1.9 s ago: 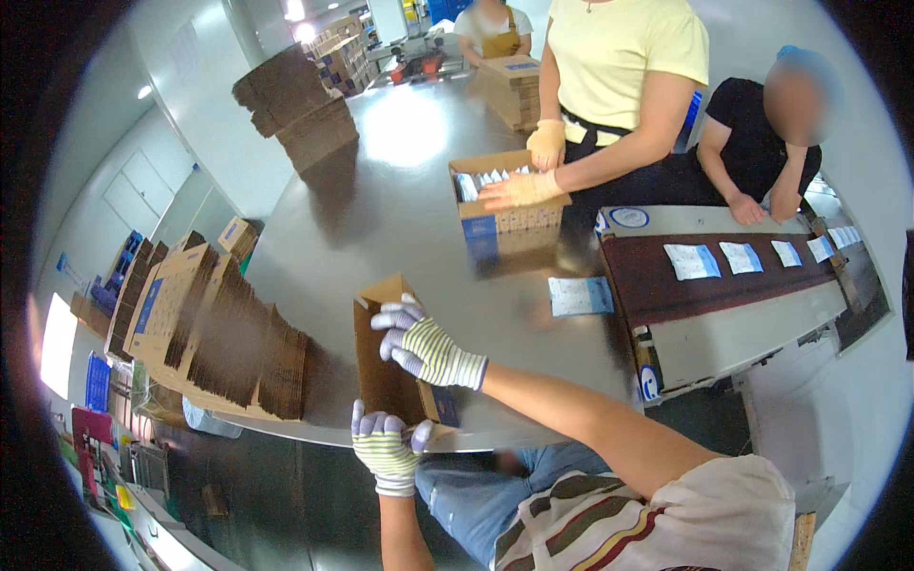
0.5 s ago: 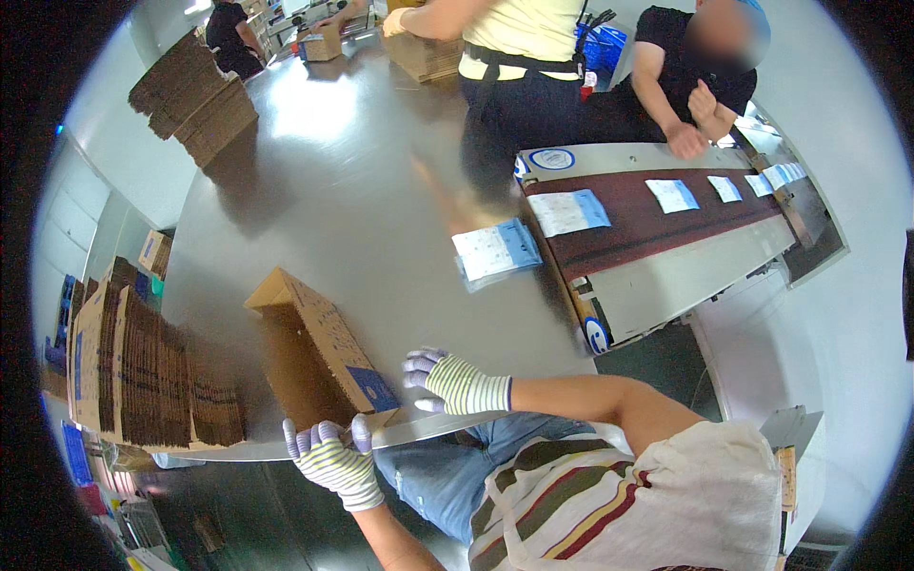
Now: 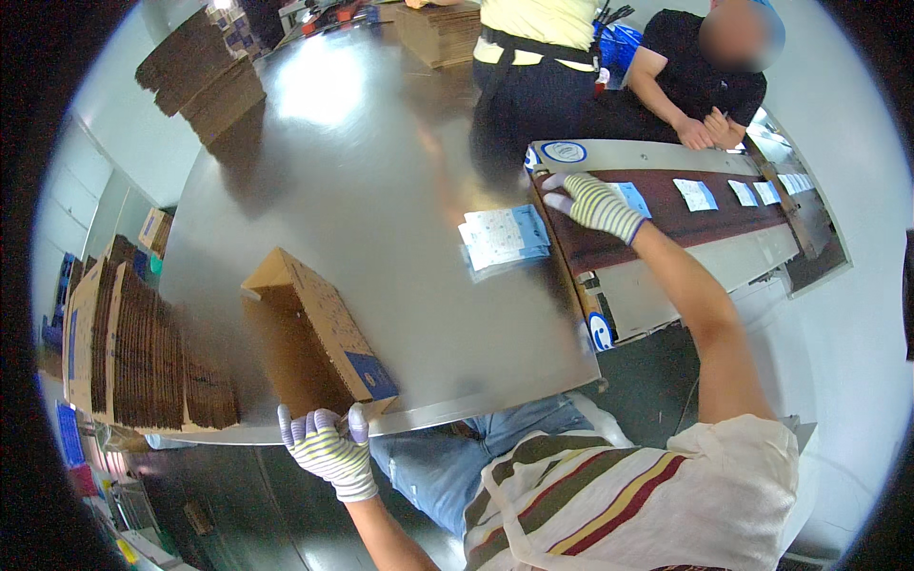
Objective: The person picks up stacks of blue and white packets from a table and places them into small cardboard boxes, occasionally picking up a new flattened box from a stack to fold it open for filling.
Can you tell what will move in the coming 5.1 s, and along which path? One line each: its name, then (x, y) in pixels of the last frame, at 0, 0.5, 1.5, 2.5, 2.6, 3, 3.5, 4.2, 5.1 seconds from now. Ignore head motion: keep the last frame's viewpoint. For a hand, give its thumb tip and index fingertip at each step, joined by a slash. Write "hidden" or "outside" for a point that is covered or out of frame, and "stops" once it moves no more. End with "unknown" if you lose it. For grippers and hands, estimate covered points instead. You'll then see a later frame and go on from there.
small brown cardboard box with blue label: (314, 340) (309, 344) (309, 317) (325, 336) (318, 344) (326, 347) (325, 349) (331, 330) (344, 329)
stack of blue and white packets: (504, 236) (501, 237) (337, 362) hidden hidden hidden hidden hidden (372, 422)
stack of blue and white packets: hidden hidden (500, 246) (500, 246) (500, 246) (500, 246) (515, 225) (404, 250) (371, 377)
left hand: (356, 398)/(338, 427) (356, 400)/(335, 427) (413, 399)/(393, 404) (391, 373)/(376, 369) (394, 382)/(375, 380) (387, 380)/(369, 371) (385, 379)/(366, 367) (392, 365)/(384, 363) (338, 316)/(331, 312)
right hand: (550, 200)/(550, 189) (516, 213)/(491, 191) (362, 377)/(338, 321) (418, 400)/(394, 373) (415, 408)/(392, 372) (478, 329)/(475, 294) (526, 197)/(506, 178) (425, 276)/(400, 231) (388, 434)/(351, 383)

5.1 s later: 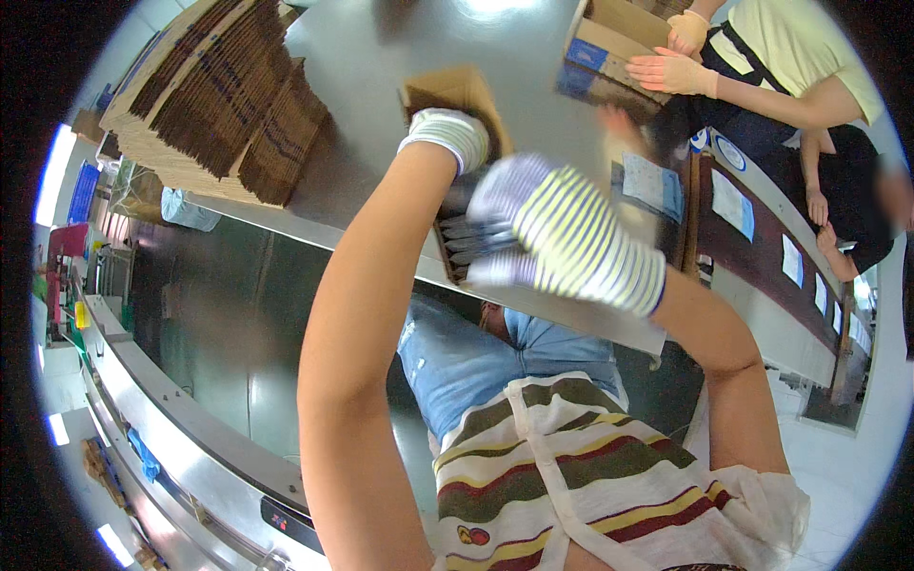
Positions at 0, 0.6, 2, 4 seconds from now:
small brown cardboard box with blue label: (464, 164) (458, 173) (466, 182) (503, 10)
stack of blue and white packets: (468, 221) (449, 196) (460, 225) hidden
stack of blue and white packets: (651, 186) (651, 186) (619, 230) outside
left hand: (468, 148)/(459, 142) (448, 150)/(442, 151) (482, 185)/(457, 181) (464, 179)/(475, 137)
right hand: (484, 279)/(479, 205) (480, 264)/(479, 251) (622, 251)/(623, 205) (479, 67)/(478, 35)

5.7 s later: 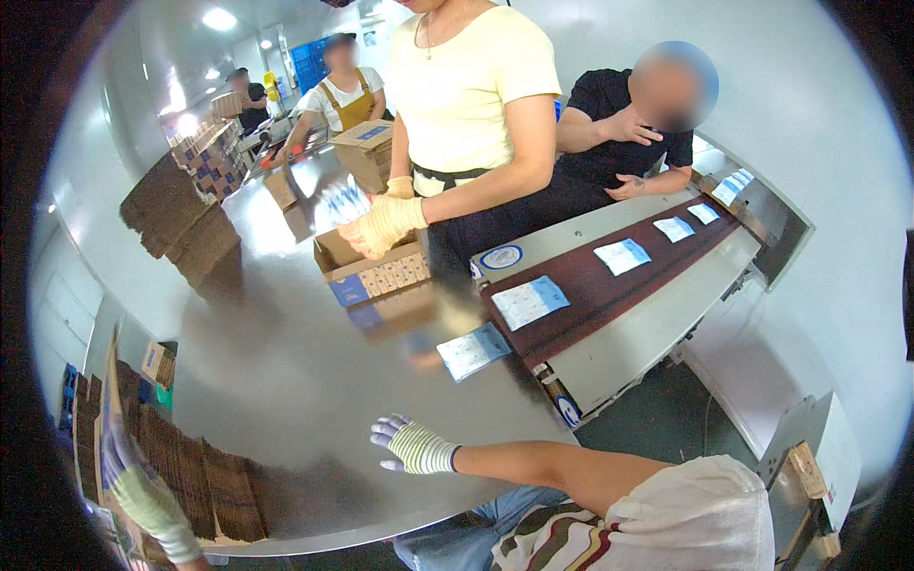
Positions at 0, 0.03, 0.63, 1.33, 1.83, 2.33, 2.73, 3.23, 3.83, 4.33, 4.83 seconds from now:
small brown cardboard box with blue label: (114, 421) (112, 410) (379, 483) (351, 485) (358, 481) (358, 471) (349, 466) (280, 441) (348, 490) (344, 462) (334, 468)
left hand: (127, 444)/(110, 414) (135, 454)/(115, 427) (286, 561)/(280, 546) (292, 530)/(275, 531) (325, 532)/(289, 498) (334, 506)/(328, 518) (368, 470)/(336, 457) (308, 501)/(268, 486) outside/(342, 570) (398, 538)/(370, 504) (392, 526)/(342, 488)
right hand: (387, 461)/(379, 434) (384, 462)/(376, 435) (423, 383)/(402, 389) (370, 428)/(374, 396) (375, 456)/(392, 430) (364, 457)/(399, 429) (360, 438)/(366, 421) (388, 442)/(388, 369) (341, 519)/(332, 512) (351, 483)/(341, 447) (427, 519)/(399, 475)

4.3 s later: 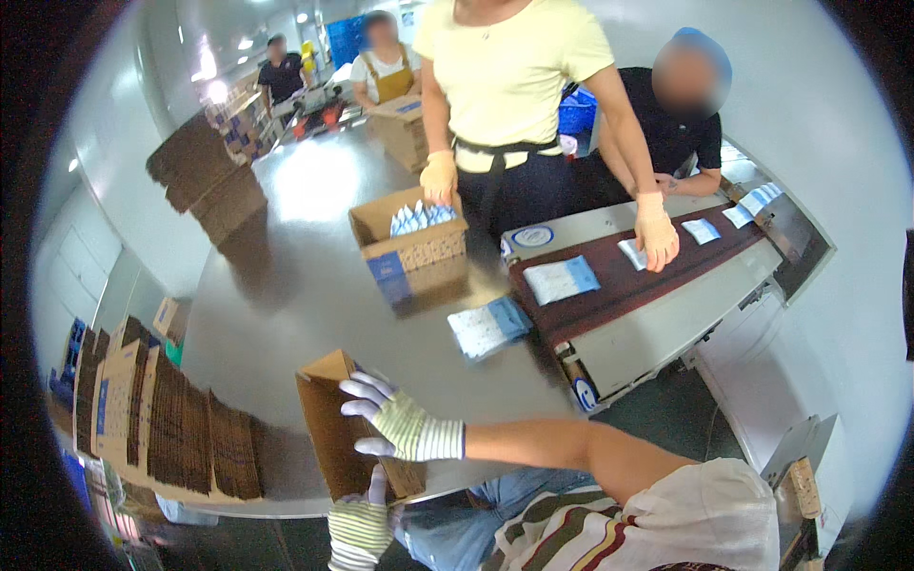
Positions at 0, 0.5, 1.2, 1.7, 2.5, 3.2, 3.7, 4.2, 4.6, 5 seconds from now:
small brown cardboard box with blue label: (354, 428) (346, 433) (346, 417) (361, 414) (341, 414) (346, 424) (333, 424) (333, 422) (328, 424) (307, 415)
stack of blue and white packets: hidden hidden hidden (496, 323) (496, 323) (496, 323) (496, 323) (501, 324) (462, 422) (328, 456)
left hand: (399, 510)/(376, 473) (394, 497)/(351, 453) (425, 467)/(384, 441) (435, 461)/(398, 432) (419, 457)/(377, 428) (405, 473)/(369, 436) (405, 482)/(374, 433) (400, 476)/(378, 432) (404, 478)/(385, 438) (407, 473)/(396, 457)
right hand: (361, 449)/(355, 413) (429, 495)/(407, 448) (435, 483)/(421, 443) (442, 459)/(434, 444) (429, 477)/(417, 434) (458, 451)/(443, 419) (546, 265)/(541, 255) (511, 318)/(504, 300) (481, 413)/(463, 405) (356, 455)/(333, 428)

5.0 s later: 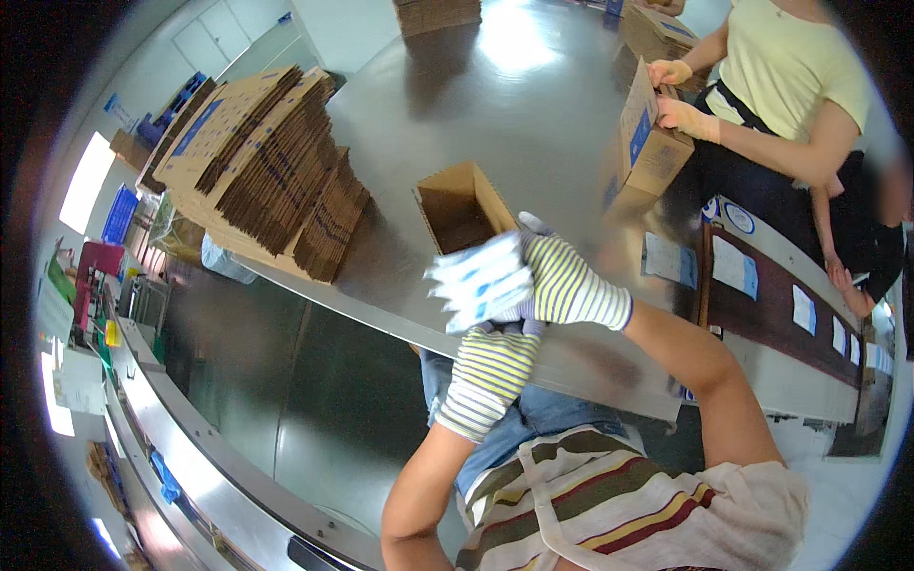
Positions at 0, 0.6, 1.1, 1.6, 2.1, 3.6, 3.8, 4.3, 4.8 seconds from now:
small brown cardboard box with blue label: (468, 228) (466, 262) (480, 245) (473, 270) (478, 262) (492, 270) (480, 268) (482, 253) (506, 273)
stack of blue and white packets: (481, 283) (496, 327) (516, 345) hidden hidden (521, 341) stops
stack of blue and white packets: (668, 260) (668, 260) (668, 260) (668, 260) (680, 259) (495, 263) (491, 291) (500, 306) (509, 322)
left hand: (525, 342)/(527, 320) (498, 301)/(488, 288) (500, 314)/(490, 308) (500, 320)/(489, 312) (498, 322)/(487, 311) (496, 200)/(486, 198) (495, 252)/(482, 247) (513, 287)/(494, 277) (517, 301)/(507, 272)
right hand: (497, 297)/(485, 256) (531, 365)/(522, 318) (516, 361)/(529, 319) (731, 265)/(729, 249) (690, 258)/(681, 233) (508, 291)/(500, 225) (514, 307)/(512, 228) (504, 363)/(502, 351) (690, 260)/(693, 245)

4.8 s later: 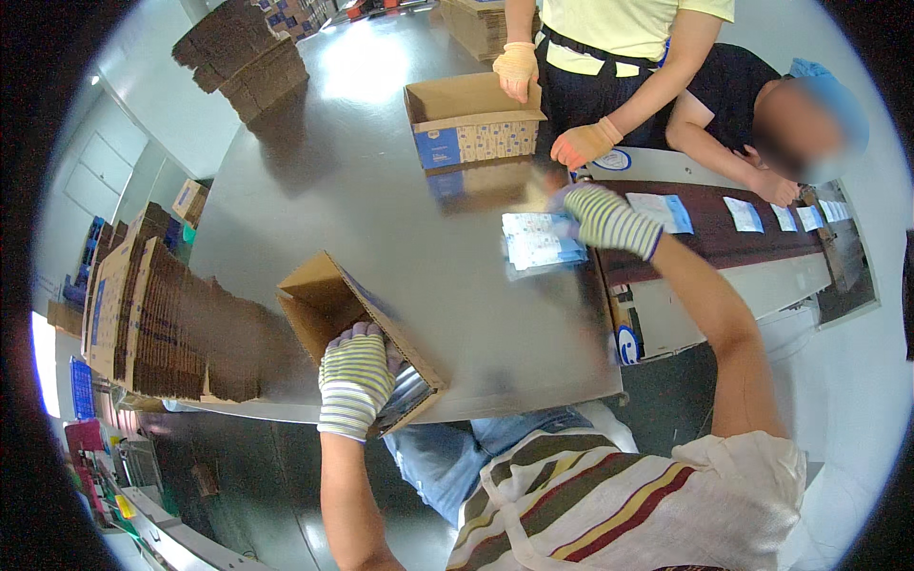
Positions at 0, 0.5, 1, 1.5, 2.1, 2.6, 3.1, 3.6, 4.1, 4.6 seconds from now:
small brown cardboard box with blue label: (357, 340) (358, 332) (337, 341) (309, 372) (286, 386) (254, 256) (224, 50) (224, 50) hidden hidden
small brown cardboard box with blue label: (110, 303) (110, 303) (110, 303) (110, 303) (110, 303) (110, 303) (110, 303) (114, 295) (98, 352) (376, 375)
stack of blue and white packets: (543, 240) (555, 234) (523, 324) (322, 264) (325, 327) (355, 209) hidden hidden hidden hidden
left hand: (402, 346)/(385, 323) (400, 347)/(383, 328) (405, 346)/(386, 324) (414, 343)/(389, 321) (416, 345)/(399, 329) (346, 352)/(337, 323) (264, 387)/(249, 363) (159, 240)/(152, 215) (146, 322)/(128, 291) (306, 423)/(294, 418)
right hand: (567, 230)/(567, 212) (574, 216)/(565, 194) (536, 333)/(522, 323) (336, 311)/(308, 297) (351, 317)/(326, 251) (365, 283)/(347, 262) (409, 294)/(401, 265) (418, 300)/(411, 278) (423, 287)/(418, 268) (482, 184)/(448, 193)

